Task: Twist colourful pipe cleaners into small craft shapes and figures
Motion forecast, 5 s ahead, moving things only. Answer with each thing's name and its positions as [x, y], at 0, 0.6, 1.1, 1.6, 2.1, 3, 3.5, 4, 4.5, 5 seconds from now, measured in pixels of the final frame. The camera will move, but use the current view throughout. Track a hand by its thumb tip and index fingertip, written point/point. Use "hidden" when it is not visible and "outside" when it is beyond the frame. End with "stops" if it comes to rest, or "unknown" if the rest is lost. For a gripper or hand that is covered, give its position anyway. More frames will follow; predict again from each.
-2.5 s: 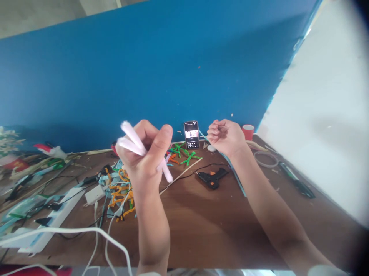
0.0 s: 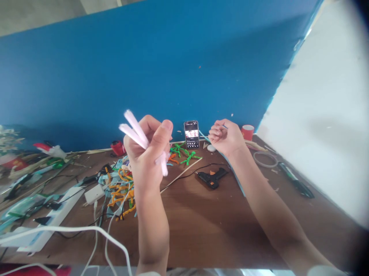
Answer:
pale pink pipe cleaners: [144, 143] [146, 143] [147, 143] [147, 144] [147, 144] [150, 144] [151, 146] [148, 146] [150, 146] [157, 140]
left hand: [172, 122]/[167, 143] [175, 123]/[166, 145] [175, 122]/[167, 145] [175, 123]/[167, 145] [174, 122]/[167, 145] [175, 123]/[167, 146] [177, 123]/[169, 145] [173, 120]/[174, 142] [175, 121]/[176, 137] [182, 124]/[174, 135]

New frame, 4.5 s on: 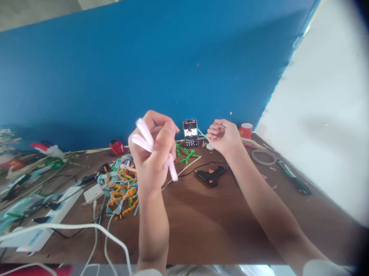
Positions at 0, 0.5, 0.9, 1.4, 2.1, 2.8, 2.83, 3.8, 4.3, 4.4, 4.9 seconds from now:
pale pink pipe cleaners: [150, 146] [157, 139] [165, 133] [185, 135] [187, 130] [187, 132] [186, 130] [172, 125] [155, 127] stops
left hand: [176, 121]/[176, 137] [182, 123]/[174, 134] [181, 132]/[176, 134] [196, 134]/[195, 138] [193, 131]/[193, 137] [198, 135]/[195, 144] [196, 134]/[194, 141] [180, 125]/[181, 133] [169, 121]/[166, 138] [170, 122]/[166, 136] [169, 120]/[168, 132]
right hand: [214, 123]/[223, 125] [209, 122]/[218, 123] [194, 143]/[194, 151] [201, 133]/[204, 141] [197, 131]/[201, 140] [212, 122]/[208, 127] [214, 120]/[209, 126] [197, 135]/[192, 131] [199, 136]/[199, 131] [199, 137]/[199, 135] [199, 141]/[197, 140]

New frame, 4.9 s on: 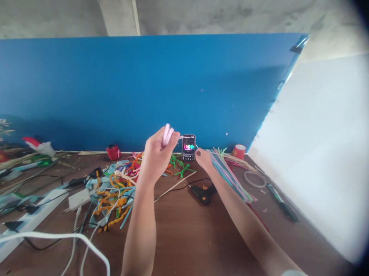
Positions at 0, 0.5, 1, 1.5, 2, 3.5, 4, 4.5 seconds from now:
pale pink pipe cleaners: [166, 140] [171, 143] [173, 143] [177, 141] [187, 147] [185, 146] [189, 156] [192, 162]
left hand: [179, 135]/[176, 144] [184, 140]/[181, 142] [190, 141]/[187, 149] [184, 143]/[184, 149] [189, 148]/[193, 149] [193, 147]/[189, 154] [191, 151]/[195, 157] [200, 151]/[198, 155]
right hand: [198, 155]/[196, 155] [196, 156]/[194, 152] [196, 159]/[191, 156] [194, 141]/[190, 146] [198, 149]/[198, 154] [199, 151]/[196, 155] [195, 147]/[200, 158] [202, 151]/[208, 162]

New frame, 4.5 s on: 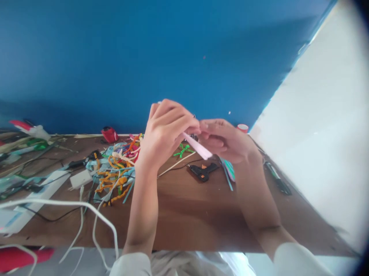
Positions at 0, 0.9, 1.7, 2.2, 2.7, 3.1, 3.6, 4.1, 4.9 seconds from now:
pale pink pipe cleaners: [189, 140] [187, 123] [184, 128] [183, 131] [180, 125] [185, 125] [188, 126] [181, 118] [188, 121]
left hand: [199, 126]/[196, 131] [188, 121]/[192, 128] [187, 120]/[194, 126] [177, 129]/[187, 134] [193, 126]/[188, 134] [183, 122]/[192, 127] [182, 122]/[194, 127] [193, 123]/[191, 130] [185, 117]/[192, 126]
right hand: [201, 125]/[208, 139] [202, 123]/[204, 133] [192, 126]/[195, 134] [198, 133]/[193, 135] [201, 127]/[196, 130] [198, 122]/[197, 135] [195, 124]/[194, 125] [198, 124]/[192, 125] [202, 117]/[199, 126]

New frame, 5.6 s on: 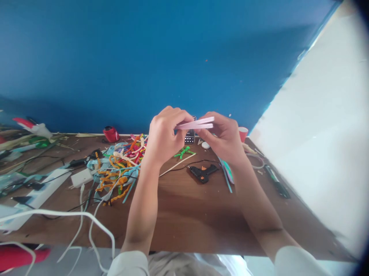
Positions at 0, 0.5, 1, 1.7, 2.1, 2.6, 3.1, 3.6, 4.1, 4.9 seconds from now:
left hand: [183, 125]/[192, 130] [193, 130]/[190, 136] [203, 132]/[195, 141] [188, 125]/[195, 130] [197, 128]/[193, 134] [200, 129]/[195, 135] [200, 127]/[196, 135] [199, 124]/[186, 133] [192, 128]/[187, 134] [200, 130]/[193, 138]
right hand: [196, 129]/[196, 128] [204, 129]/[194, 134] [205, 131]/[197, 135] [198, 126]/[200, 128] [201, 129]/[196, 131] [201, 132]/[196, 129] [204, 130]/[197, 132] [197, 128]/[196, 128] [196, 130]/[193, 130] [203, 131]/[196, 131]

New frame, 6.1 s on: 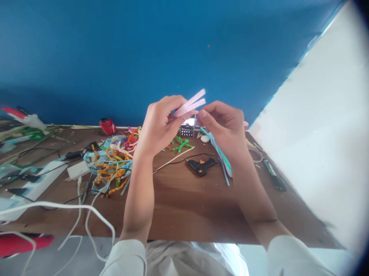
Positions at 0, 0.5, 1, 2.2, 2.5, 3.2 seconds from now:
pale pink pipe cleaners: [183, 110] [187, 114] [187, 115] [234, 132] [227, 128] [219, 126]
left hand: [196, 111]/[191, 118] [183, 114]/[191, 120] [186, 116]/[187, 124] [224, 136]/[226, 135] [220, 133]/[222, 132] [206, 136]/[214, 129]
right hand: [201, 112]/[198, 120] [195, 114]/[194, 123] [198, 118]/[196, 125] [223, 126]/[218, 122] [222, 127]/[220, 128] [217, 128]/[214, 130]

